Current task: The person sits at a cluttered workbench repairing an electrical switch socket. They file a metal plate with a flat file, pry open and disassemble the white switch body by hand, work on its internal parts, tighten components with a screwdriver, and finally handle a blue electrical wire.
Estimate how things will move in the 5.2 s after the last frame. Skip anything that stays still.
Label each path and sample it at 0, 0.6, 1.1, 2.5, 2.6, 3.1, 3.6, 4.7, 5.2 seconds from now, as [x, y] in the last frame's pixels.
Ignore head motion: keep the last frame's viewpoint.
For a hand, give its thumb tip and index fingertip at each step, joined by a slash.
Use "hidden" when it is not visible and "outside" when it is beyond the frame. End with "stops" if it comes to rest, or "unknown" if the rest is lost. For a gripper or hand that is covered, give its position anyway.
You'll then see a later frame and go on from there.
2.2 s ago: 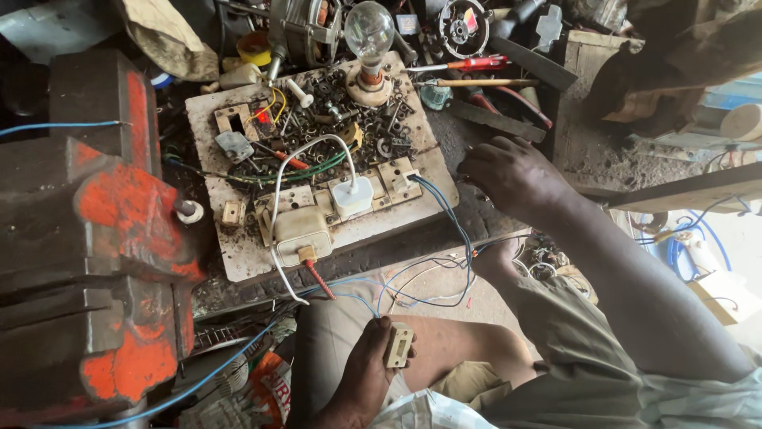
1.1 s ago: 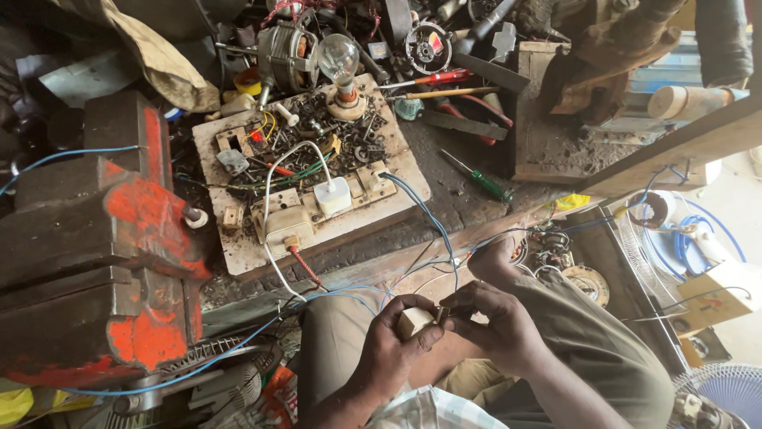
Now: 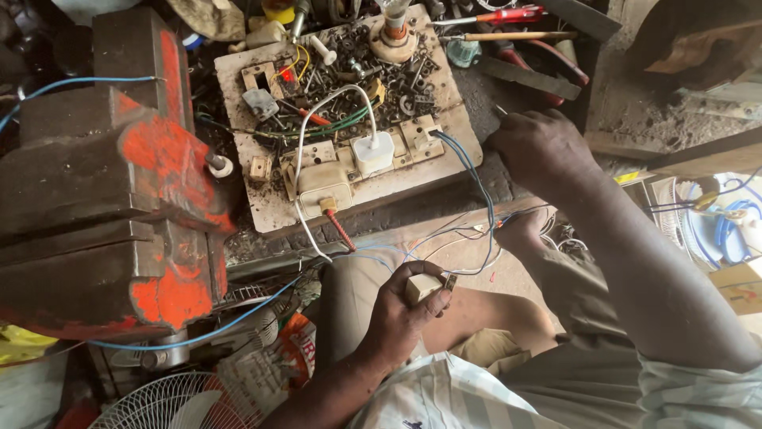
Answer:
white switch body: [423, 287] [437, 226] [457, 255] [435, 276] [435, 276] [437, 279] [435, 291] [422, 296] [418, 299]
small switch rocker with brass contact: [450, 282] [466, 215] [483, 243] [459, 264] [459, 266] [460, 269] [459, 283] stops
left hand: [448, 297]/[442, 278] [464, 230]/[455, 211] [484, 258]/[475, 238] [460, 280]/[453, 262] [459, 281]/[453, 263] [462, 285]/[459, 263] [460, 300]/[454, 275] [441, 296]/[443, 281] [423, 284]/[435, 273]
right hand: [501, 150]/[493, 148] [496, 231]/[487, 227] [500, 253]/[491, 248] [471, 280]/[467, 271] [475, 280]/[468, 271] [472, 287]/[470, 276] [469, 298]/[466, 291] [452, 303]/[450, 274] [460, 301]/[465, 269]

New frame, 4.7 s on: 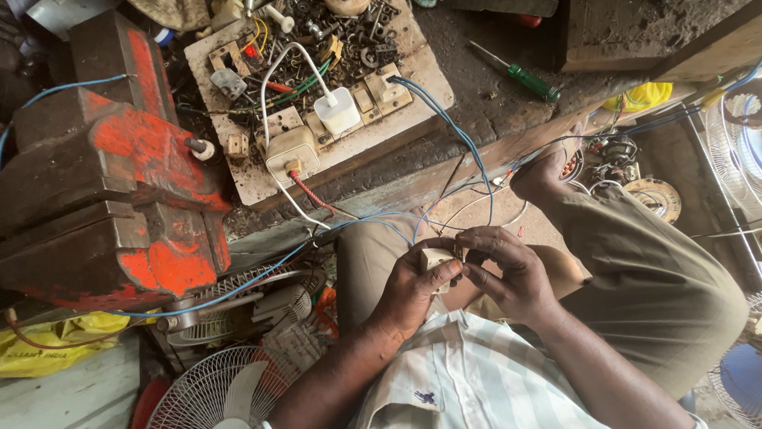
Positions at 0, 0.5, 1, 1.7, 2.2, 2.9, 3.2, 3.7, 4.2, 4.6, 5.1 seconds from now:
white switch body: [437, 267] [434, 270] [430, 264] [443, 265] [437, 266] [460, 278] [462, 281] [460, 279] [460, 286] [457, 292] [451, 311]
small switch rocker with brass contact: [463, 254] [468, 251] [472, 259] [476, 261] [474, 268] [487, 293] [487, 298] [484, 295] [479, 300] [475, 306] [467, 321]
left hand: [454, 265]/[457, 251] [436, 255]/[449, 243] [406, 238]/[440, 235] [419, 242]/[448, 237] [413, 247]/[441, 236] [455, 279]/[467, 257] [458, 282]/[469, 260] [452, 276]/[466, 257] [451, 284]/[466, 264] [448, 291]/[463, 271] [442, 310]/[457, 289]
right hand: [467, 271]/[461, 243] [477, 268]/[479, 237] [483, 274]/[484, 241] [486, 276]/[487, 243] [485, 282]/[484, 256] [498, 303]/[491, 291] [500, 308]/[492, 296] [498, 306]/[493, 283] [492, 313]/[485, 285] [488, 318]/[482, 292] [480, 333]/[475, 308]

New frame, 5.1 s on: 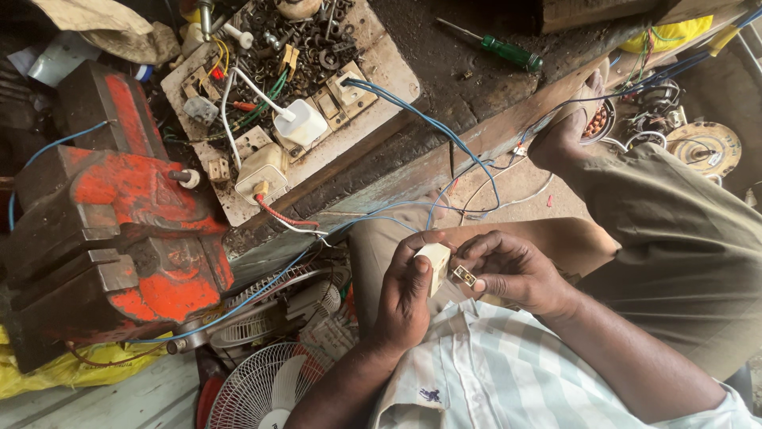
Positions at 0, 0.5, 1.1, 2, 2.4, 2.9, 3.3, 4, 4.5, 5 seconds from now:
white switch body: [435, 263] [433, 270] [426, 285] hidden hidden hidden [311, 44] [301, 25] [316, 12] outside
small switch rocker with brass contact: [464, 275] [464, 281] [457, 294] [474, 280] [468, 212] [410, 97] [390, 91] hidden hidden [407, 28]
left hand: [422, 262]/[442, 239] [420, 269]/[441, 246] [406, 277]/[433, 259] [434, 59]/[437, 49] [397, 44]/[405, 45] [346, 84]/[348, 52] [326, 87]/[328, 52] [322, 69]/[319, 34] [325, 52]/outside [369, 25]/outside
right hand: [480, 286]/[472, 260] [478, 291]/[471, 270] [470, 303]/[463, 283] [486, 292]/[486, 269] [477, 223]/[477, 205] [416, 108]/[415, 87] [400, 101]/[389, 77] [386, 81]/[369, 70] [402, 58]/[387, 33] [417, 39]/[406, 8]

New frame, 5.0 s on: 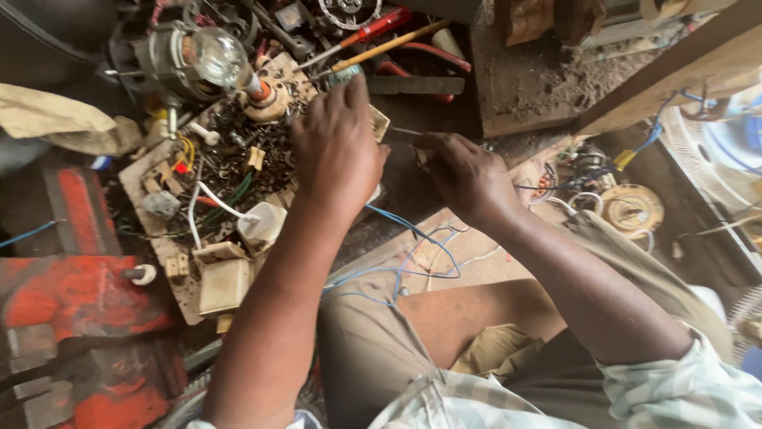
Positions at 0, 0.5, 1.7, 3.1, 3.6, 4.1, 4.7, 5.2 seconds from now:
white switch body: [376, 123] [383, 84] [383, 84] hidden hidden hidden hidden hidden
small switch rocker with brass contact: [421, 155] [440, 114] [416, 98] [348, 54] [359, 69] [358, 72] [344, 57] [340, 56]
flat dark metal file: [414, 86] [414, 86] [414, 86] [452, 69] [490, 89] [484, 96] [478, 88] [476, 88]
left hand: [384, 149]/[352, 74] [391, 114]/[372, 57] [412, 103]/[407, 82] [350, 67]/[347, 48] [353, 82]/[347, 66] [352, 84]/[347, 69] [341, 71]/[334, 57] [340, 67]/[333, 55]
right hand: [431, 164]/[421, 140] [451, 128]/[452, 95] [434, 113]/[430, 74] [434, 87]/[440, 72] [399, 68]/[387, 67] [388, 78]/[376, 75] [370, 60]/[360, 60] [383, 60]/[372, 54]

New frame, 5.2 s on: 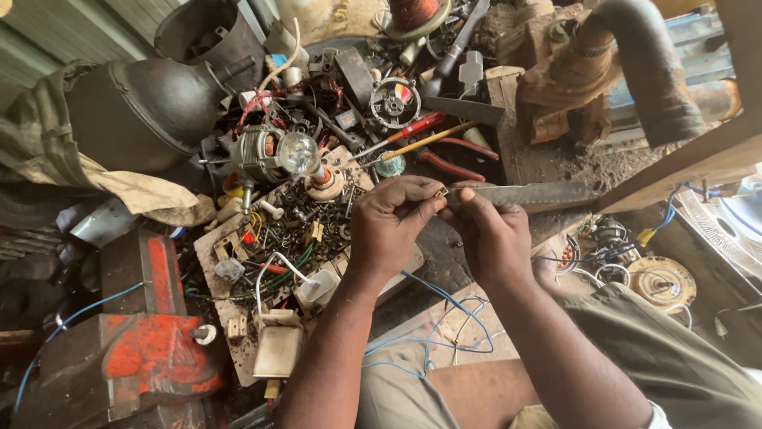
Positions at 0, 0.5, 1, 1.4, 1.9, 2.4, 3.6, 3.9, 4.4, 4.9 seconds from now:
small switch rocker with brass contact: [441, 192] [442, 191] [434, 190] [427, 187] [430, 187] [426, 189] [435, 190] [430, 188] [428, 187] [458, 218]
flat dark metal file: [522, 194] [520, 183] [504, 176] [504, 175] [500, 176] [495, 170] [517, 179] [519, 177] [517, 178] [610, 286]
left hand: [439, 199]/[436, 191] [438, 199]/[432, 194] [432, 197]/[427, 189] [427, 194]/[422, 188] [428, 197]/[423, 186] [425, 198]/[421, 190] [430, 198]/[427, 197] [428, 199]/[427, 192] [427, 198]/[422, 189] [455, 230]/[449, 222]
right hand: [470, 193]/[460, 187] [459, 194]/[449, 188] [459, 185]/[444, 181] [453, 186]/[445, 181] [459, 185]/[444, 182] [444, 182]/[435, 178] [452, 188]/[450, 179] [447, 189]/[450, 176] [460, 192]/[462, 167] [530, 291]/[522, 280]

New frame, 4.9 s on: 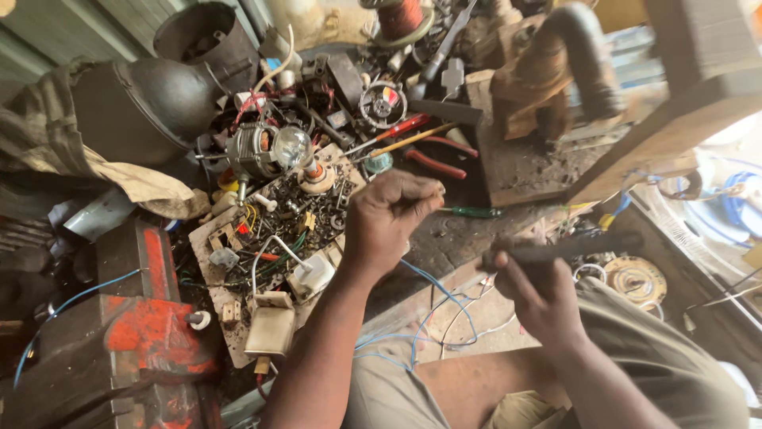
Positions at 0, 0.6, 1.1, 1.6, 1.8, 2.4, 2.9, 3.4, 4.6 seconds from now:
small switch rocker with brass contact: [439, 191] hidden hidden hidden [464, 179] [477, 178] [473, 177] [501, 173] outside
flat dark metal file: [563, 249] [587, 311] [612, 292] [617, 285] [611, 284] [604, 280] [610, 279] [610, 280] outside
left hand: [437, 201]/[432, 194] [451, 204]/[452, 208] [467, 207]/[457, 194] [470, 188]/[460, 177] [469, 188]/[464, 176] [470, 180]/[468, 171] [478, 187]/[476, 170] [507, 182]/[494, 175] outside
right hand: [501, 260]/[494, 252] [533, 329]/[527, 321] [557, 308]/[553, 302] [563, 299]/[559, 297] [559, 298]/[555, 295] [555, 298]/[551, 292] [561, 295]/[556, 290] [563, 294]/[555, 293] outside

